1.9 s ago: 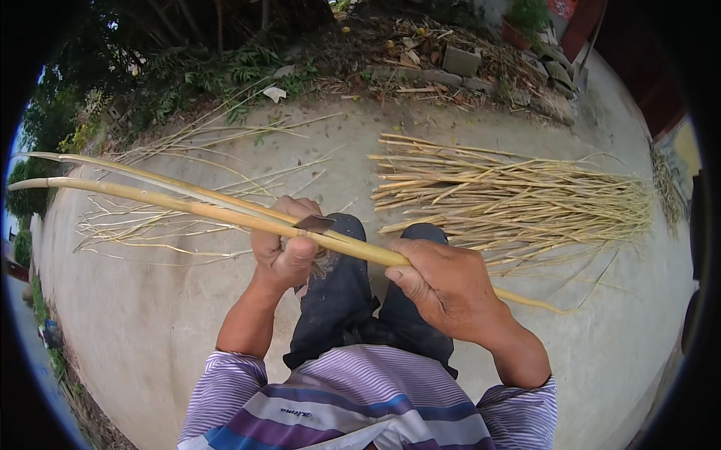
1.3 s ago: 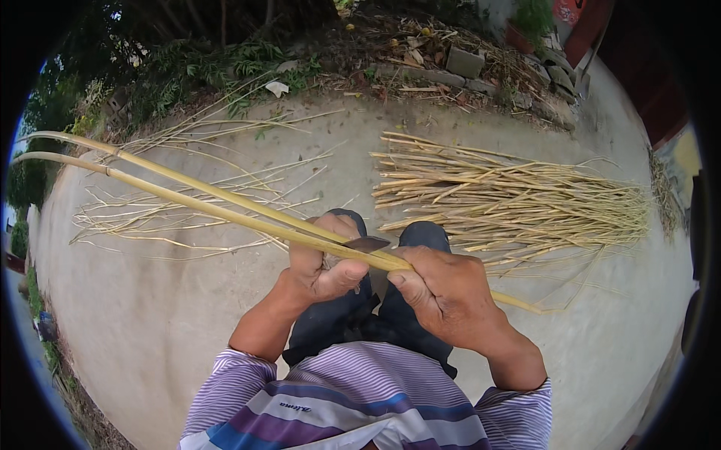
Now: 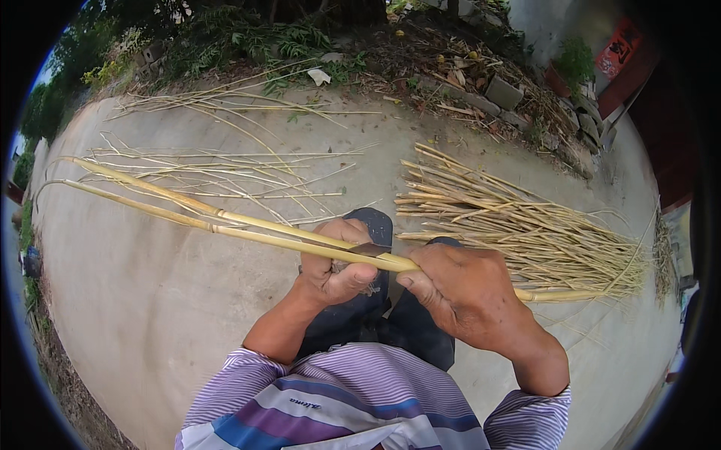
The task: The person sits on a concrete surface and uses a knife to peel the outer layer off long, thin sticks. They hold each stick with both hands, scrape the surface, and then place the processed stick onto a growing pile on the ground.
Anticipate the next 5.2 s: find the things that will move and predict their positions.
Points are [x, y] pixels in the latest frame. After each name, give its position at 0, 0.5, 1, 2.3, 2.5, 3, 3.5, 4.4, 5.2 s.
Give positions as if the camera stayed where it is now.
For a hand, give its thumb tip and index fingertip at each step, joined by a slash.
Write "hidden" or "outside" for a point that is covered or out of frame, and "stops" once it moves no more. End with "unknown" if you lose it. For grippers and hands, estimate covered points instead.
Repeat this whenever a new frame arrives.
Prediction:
knife with cloth-wrapped handle: [356, 254] [281, 238] [299, 256] [305, 250] [295, 252] [304, 263] [253, 246] [313, 257] [304, 251]
long yellow reed stick: [360, 254] [310, 235] [302, 253] [296, 240] [293, 241] [293, 253] [273, 232] [287, 243] [275, 239]
left hand: [371, 276]/[357, 250] [264, 235]/[293, 228] [293, 268]/[309, 250] [290, 242]/[308, 244] [282, 244]/[307, 247] [288, 257]/[308, 256] [240, 237]/[265, 240] [307, 246]/[319, 246] [296, 238]/[304, 242]
right hand: [407, 283]/[415, 266] [362, 255]/[384, 250] [334, 269]/[352, 256] [316, 250]/[336, 247] [318, 249]/[337, 243] [312, 261]/[327, 254] [337, 234]/[353, 231] [326, 251]/[341, 251] [332, 240]/[341, 237]

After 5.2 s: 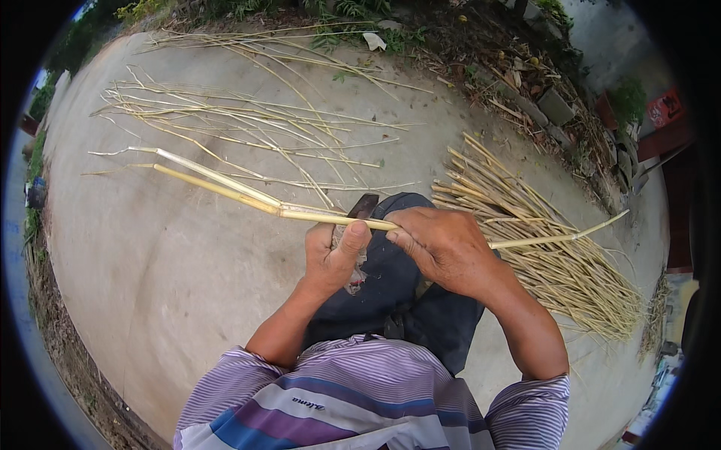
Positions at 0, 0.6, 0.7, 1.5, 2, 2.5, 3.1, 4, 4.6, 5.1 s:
knife with cloth-wrapped handle: [356, 236] [346, 242] [355, 246] [345, 241] [371, 255] [363, 242] [356, 240] [349, 243] [339, 222] [323, 217]
long yellow reed stick: [327, 217] [316, 210] [318, 212] [303, 213] [296, 208] [287, 190] [271, 200] [253, 176] [235, 170] [264, 169]
short reed offcut: hidden hidden hidden hidden hidden hidden hidden [480, 252] [520, 263] [528, 279]
left hand: [354, 221]/[355, 224] [335, 216]/[347, 230] [353, 221]/[359, 237] [347, 218]/[351, 233] [372, 233]/[372, 246] [356, 215]/[361, 238] [365, 219]/[369, 232] [355, 209]/[360, 224] [336, 198]/[340, 205] [320, 194]/[330, 195]
right hand: [400, 235]/[407, 232] [405, 241]/[410, 242] [401, 241]/[406, 242] [403, 240]/[411, 238] [393, 245]/[397, 245] [401, 234]/[405, 239] [427, 242]/[424, 245] [486, 260]/[485, 255] [521, 270]/[518, 266] [527, 287]/[526, 283]

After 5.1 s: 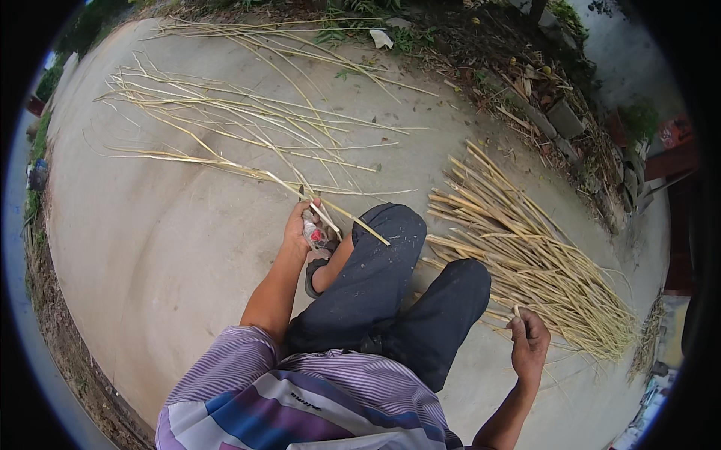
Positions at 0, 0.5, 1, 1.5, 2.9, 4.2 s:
knife with cloth-wrapped handle: [311, 225] [322, 223] [298, 201] [281, 176] [252, 279] hidden
long yellow reed stick: [254, 173] [264, 172] [253, 159] [259, 127] hidden hidden
short reed offcut: [517, 310] [515, 321] [527, 330] [528, 326] hidden hidden
left hand: [309, 201]/[320, 202] [321, 199]/[330, 201] [296, 177]/[298, 178] [292, 161]/[288, 162] [272, 272]/[264, 276] [247, 279]/[245, 278]
right hand: [516, 319]/[515, 313] [514, 331]/[514, 327] [525, 335]/[523, 332] [530, 332]/[527, 328] [531, 296]/[535, 289] [499, 297]/[503, 288]

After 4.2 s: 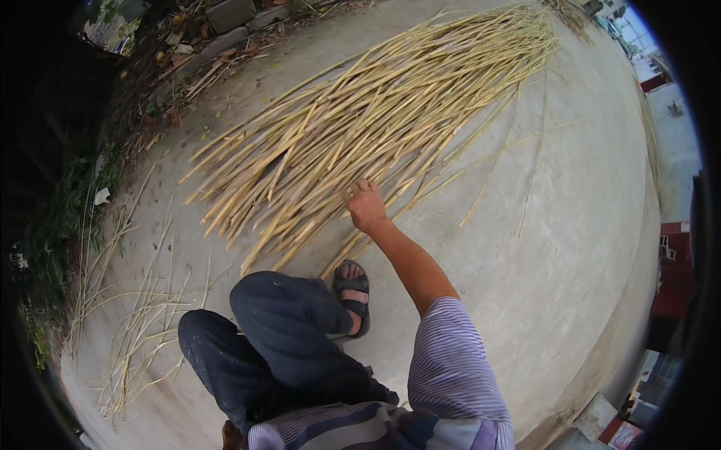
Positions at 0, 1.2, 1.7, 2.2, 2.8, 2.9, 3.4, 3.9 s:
thick reed stick with tan husk: hidden hidden hidden hidden hidden hidden [401, 168] [393, 192]
left hand: [237, 421]/[237, 420] [233, 416]/[231, 416] [235, 423]/[230, 418] [238, 427]/[230, 420] [243, 425]/[233, 416] [239, 422]/[233, 415] [230, 414]/[225, 407] [196, 385]/[195, 386]
right hand: [355, 204]/[346, 193] [370, 231]/[371, 215] [372, 195]/[372, 191] [378, 197]/[379, 195] [383, 228]/[382, 221] [380, 228]/[378, 220] [365, 205]/[365, 200] [287, 276]/[272, 266]

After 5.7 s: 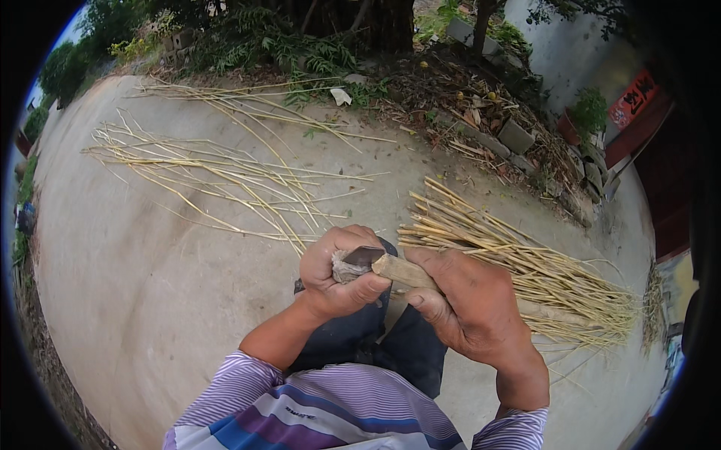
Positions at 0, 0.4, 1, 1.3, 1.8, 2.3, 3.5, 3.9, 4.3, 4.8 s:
knife with cloth-wrapped handle: [355, 261] [358, 267] [363, 265] [368, 255] [381, 266] [315, 216] [340, 215] [362, 232] [367, 231] [350, 220]
thick reed stick with tan husk: [484, 297] [479, 296] [472, 295] [478, 287] [483, 298] [455, 262] [383, 230] [378, 238] [382, 238] [374, 228]
left hand: [387, 286]/[371, 253] [394, 302]/[377, 264] [400, 303]/[376, 261] [402, 298]/[381, 250] [405, 308]/[385, 252] [321, 254]/[342, 220] [344, 236]/[347, 224] [355, 255]/[359, 229] [377, 262]/[374, 232] [353, 231]/[344, 226]
right hand: [411, 297]/[415, 255] [407, 303]/[417, 273] [401, 295]/[413, 271] [405, 288]/[422, 266] [406, 299]/[421, 265] [436, 284]/[452, 250] [383, 248]/[401, 234] [371, 257]/[378, 221] [396, 262]/[408, 237] [389, 246]/[400, 237]

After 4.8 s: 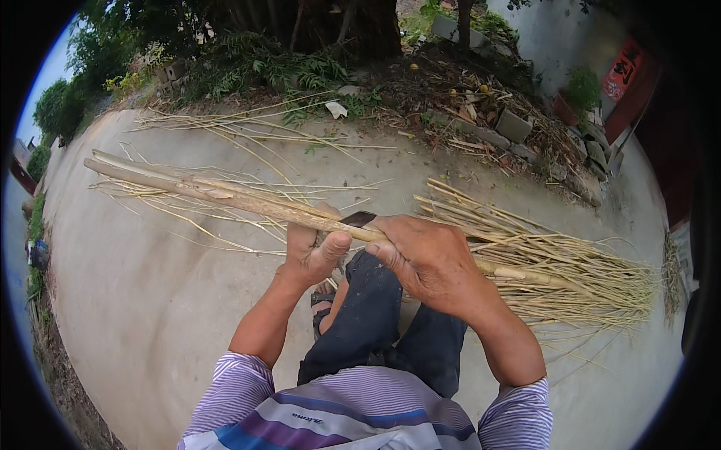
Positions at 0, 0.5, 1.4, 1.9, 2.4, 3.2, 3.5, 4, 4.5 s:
knife with cloth-wrapped handle: [345, 229] [331, 223] [336, 223] [343, 225] [365, 249] [318, 211] [360, 229] [396, 257] [349, 230]
thick reed stick with tan husk: [366, 234] [361, 230] [370, 226] [373, 231] [377, 252] [374, 224] [386, 240] [389, 260] [392, 245]
left hand: [346, 239]/[341, 236] [345, 238]/[338, 226] [308, 223]/[327, 214] [356, 245]/[346, 225] [377, 280]/[366, 247] [328, 220]/[333, 213] [364, 248]/[360, 232] [389, 280]/[385, 263] [351, 247]/[350, 233]
right hand: [380, 249]/[391, 240] [385, 255]/[404, 246] [410, 254]/[419, 237] [397, 250]/[412, 241] [392, 274]/[408, 258] [418, 259]/[425, 246] [420, 263]/[430, 256] [409, 282]/[418, 258] [442, 272]/[446, 249]

